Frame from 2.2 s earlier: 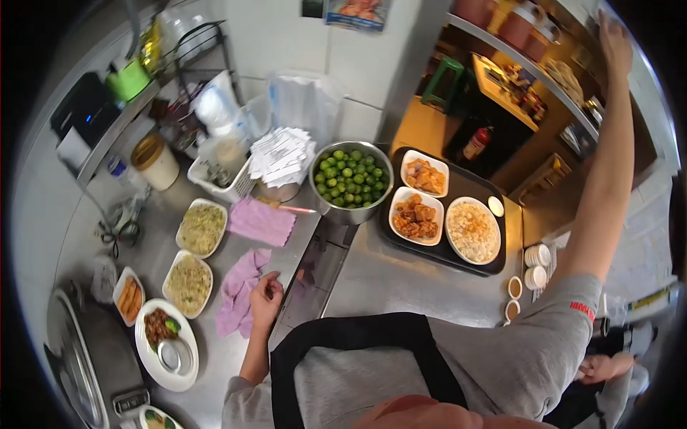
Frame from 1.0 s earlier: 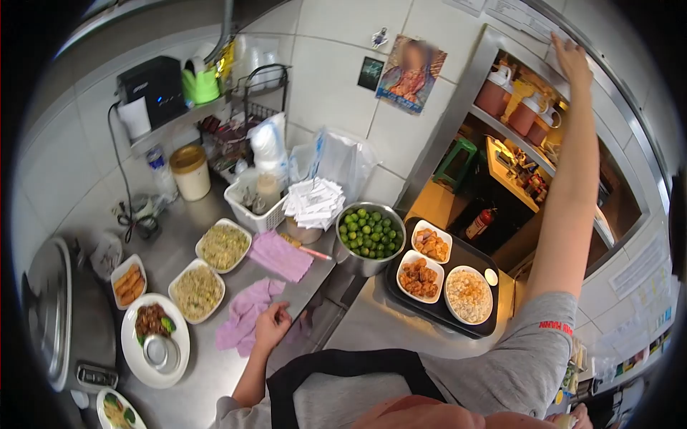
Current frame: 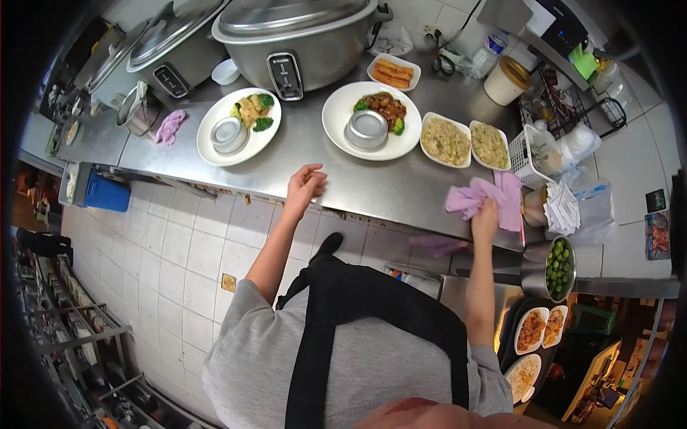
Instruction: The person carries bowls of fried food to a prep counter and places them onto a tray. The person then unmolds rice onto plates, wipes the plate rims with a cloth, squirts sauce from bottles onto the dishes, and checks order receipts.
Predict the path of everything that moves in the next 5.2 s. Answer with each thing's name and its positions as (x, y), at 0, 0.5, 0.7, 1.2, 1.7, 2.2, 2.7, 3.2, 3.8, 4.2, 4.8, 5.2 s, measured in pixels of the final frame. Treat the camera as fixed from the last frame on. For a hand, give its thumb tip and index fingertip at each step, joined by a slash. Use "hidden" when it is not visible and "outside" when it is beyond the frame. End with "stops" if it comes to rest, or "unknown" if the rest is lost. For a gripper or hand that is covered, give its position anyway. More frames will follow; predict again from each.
white plate with beef, broccoli and rice: (371, 121) (373, 122) (369, 125) (367, 136) stops
metal rice mold: (366, 130) (367, 131) (366, 135) (365, 145) (367, 144) (323, 106) (312, 125) (205, 129) hidden hidden hidden hidden
metal rice mold: (229, 135) (229, 135) (229, 135) (229, 135) (229, 135) (229, 135) (229, 135) (227, 135) (225, 135) (228, 134) (214, 114) (208, 114)
round metal mold insert: hidden hidden hidden hidden hidden hidden hidden hidden hidden hidden (213, 131) (204, 113)
left hand: (319, 176)/(321, 166) (332, 130)/(333, 115) (325, 142)/(319, 117) (337, 164)/(344, 140) (356, 160)/(355, 148) (306, 102)/(314, 102) (303, 123)/(299, 130) (178, 130)/(195, 131) (191, 139)/(187, 120) (220, 142)/(212, 134) (196, 111)/(196, 111) (182, 107)/(199, 106)
right hand: (481, 209)/(483, 200) (396, 158)/(403, 157) (392, 157)/(400, 156) (358, 167)/(362, 149) (357, 161)/(359, 156) (369, 158)/(378, 156) (363, 142)/(372, 138) (315, 104)/(316, 99) (223, 143)/(225, 130) (219, 138)/(222, 133) (218, 145)/(220, 136) (208, 106)/(211, 104)

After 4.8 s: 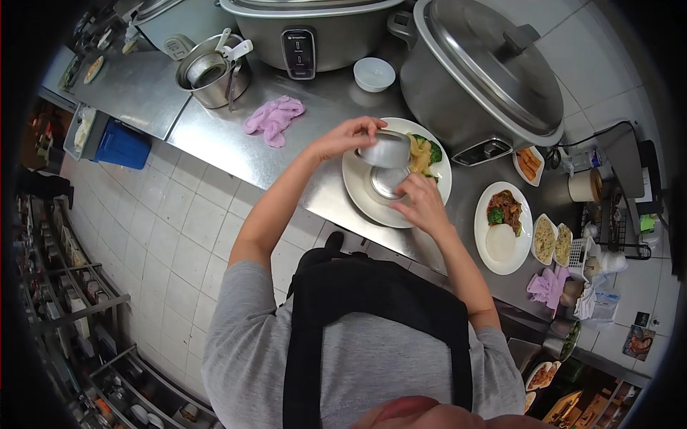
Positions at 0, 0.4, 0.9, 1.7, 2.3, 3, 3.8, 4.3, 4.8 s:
large pink cloth: (544, 286) (544, 286) (544, 286) (544, 286) (544, 286) (544, 286) (477, 304) (475, 316) (476, 303)
metal rice mold: (384, 149) (360, 135) (213, 65) (197, 58) (209, 70) (217, 70) hidden hidden hidden
round metal mold insert: (390, 180) (399, 161) hidden hidden hidden hidden hidden hidden hidden
left hand: (375, 144)/(368, 139) (340, 117)/(352, 120) (174, 66)/(197, 64) (177, 66)/(177, 66) (201, 69)/(194, 61) (284, 100)/(269, 105) (504, 326)/(519, 303) (510, 325)/(514, 317) (478, 226)/(471, 224)
right hand: (396, 204)/(405, 196) (411, 158)/(417, 158) (398, 141)/(397, 124) (374, 147)/(374, 132) (392, 154)/(391, 138) (438, 233)/(442, 221) (514, 310)/(508, 312) (508, 324)/(506, 324) (516, 299)/(517, 292)

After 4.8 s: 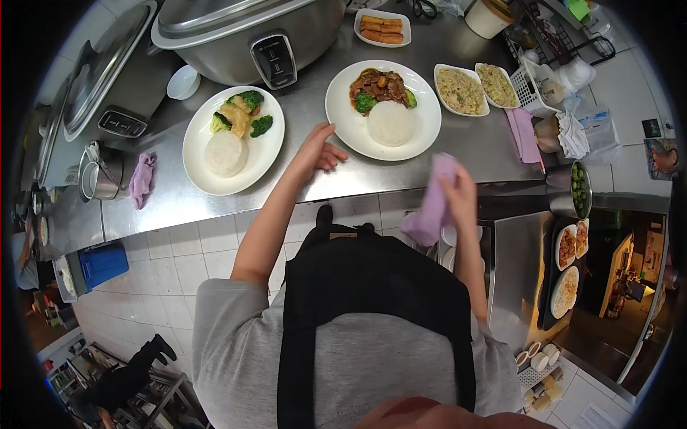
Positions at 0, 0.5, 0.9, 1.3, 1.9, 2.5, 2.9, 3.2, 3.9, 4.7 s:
white plate with beef, broccoli and rice: (383, 110) (389, 124) (396, 130) (395, 121) stops
white plate with fish, broccoli and rice: (234, 140) (234, 140) (234, 140) (234, 140) (234, 140) (222, 159) (215, 164) (214, 164) (209, 165) (207, 165)
large pink cloth: (432, 204) (383, 190) (440, 187) (420, 181) (320, 159) (328, 149) (292, 132) (270, 115) (286, 140) (284, 192)
left hand: (332, 128)/(335, 130) (364, 162)/(361, 152) (358, 161)/(354, 142) (362, 159)/(359, 148) (235, 194)/(262, 188) (188, 210)/(189, 205) (184, 212)/(174, 195) (168, 167)/(167, 158) (170, 166)/(172, 160) (215, 230)/(239, 232)
right hand: (441, 177)/(441, 167) (387, 177)/(385, 173) (403, 178)/(404, 172) (429, 167)/(429, 144) (307, 163)/(305, 148) (319, 137)/(312, 121) (269, 114)/(250, 104) (237, 119)/(232, 119) (246, 176)/(249, 172) (262, 190)/(250, 183)

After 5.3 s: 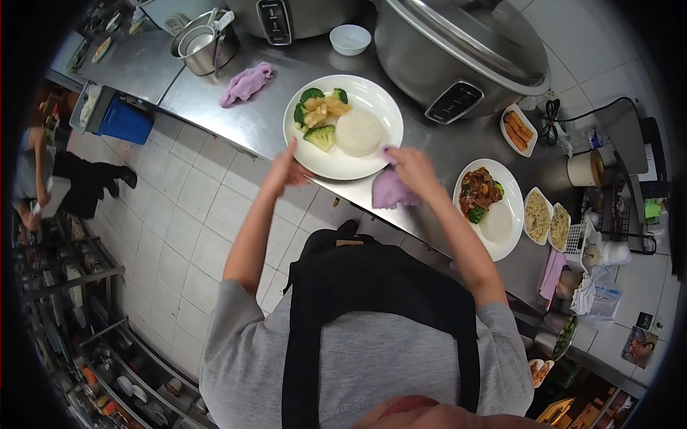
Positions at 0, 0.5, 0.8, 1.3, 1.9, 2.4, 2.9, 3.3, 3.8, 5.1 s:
white plate with fish, broccoli and rice: (343, 127) (345, 120) (333, 117) (340, 121) (376, 154) stops
large pink cloth: (393, 184) (406, 159) (398, 165) (395, 170) (399, 223) (476, 385) (474, 399) stops
left hand: (304, 148)/(312, 167) (309, 153)/(315, 160) (315, 150)/(325, 170) (315, 158)/(326, 171) (346, 167)/(359, 176) (464, 309)/(462, 307) (456, 415)/(436, 421) (468, 427)/outside (469, 404)/(474, 409) outside
right hand: (398, 162)/(384, 150) (408, 129)/(391, 125) (391, 145)/(378, 135) (406, 145)/(401, 127) (427, 244)/(436, 236) (480, 405)/(485, 414) (441, 404)/(459, 412) outside outside outside

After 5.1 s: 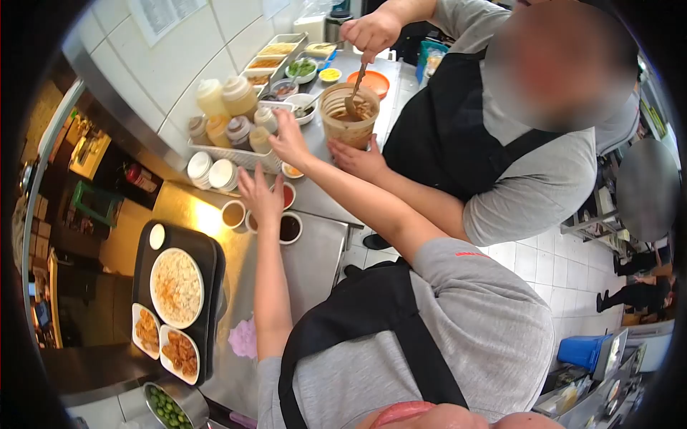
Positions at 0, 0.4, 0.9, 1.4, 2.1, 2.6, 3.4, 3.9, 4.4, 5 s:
squeeze bottle of reddish sauce: (264, 123) (264, 123) (266, 119) (265, 76) (453, 281) (509, 340) (414, 284) (377, 398) outside outside
left hand: (279, 175)/(254, 160) (232, 224)/(259, 201) (228, 368)/(224, 342) (255, 342)/(236, 335) (368, 290)/(372, 270) (471, 337)/(486, 313) (397, 365)/(377, 355) (434, 423)/(418, 428) outside outside
right hand: (270, 135)/(276, 110) (266, 220)/(248, 196) (262, 132)/(268, 111) (255, 82)/(260, 71) (447, 292)/(457, 264) (508, 338)/(519, 328) (416, 285)/(399, 264) (378, 410)/(355, 407) outside outside

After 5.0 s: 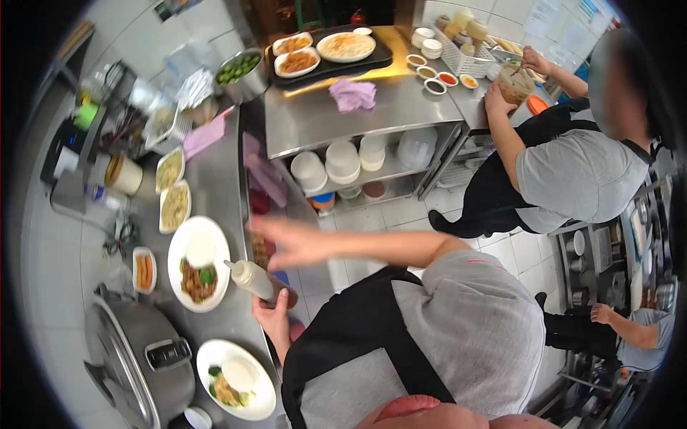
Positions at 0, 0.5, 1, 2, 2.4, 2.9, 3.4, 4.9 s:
squeeze bottle of reddish sauce: (261, 283) (310, 196) (326, 168) (309, 108) (310, 110) (301, 137) (263, 408) (242, 426)
squeeze bottle of dark sauce: (466, 52) (466, 52) (472, 46) (397, 87) (397, 87) (383, 81) (221, 305) (211, 372)
left hand: (284, 289)/(267, 280) (333, 196)/(311, 193) (348, 172)/(329, 167) (329, 109)/(295, 106) (328, 108)/(294, 106) (329, 139)/(311, 138) (279, 402)/(261, 406) outside
right hand: (272, 267)/(250, 223) (466, 53)/(477, 51) (467, 43)/(479, 45) (387, 105)/(412, 83) (388, 101)/(411, 80) (373, 93)/(382, 74) (229, 317)/(200, 299) (217, 382)/(197, 373)

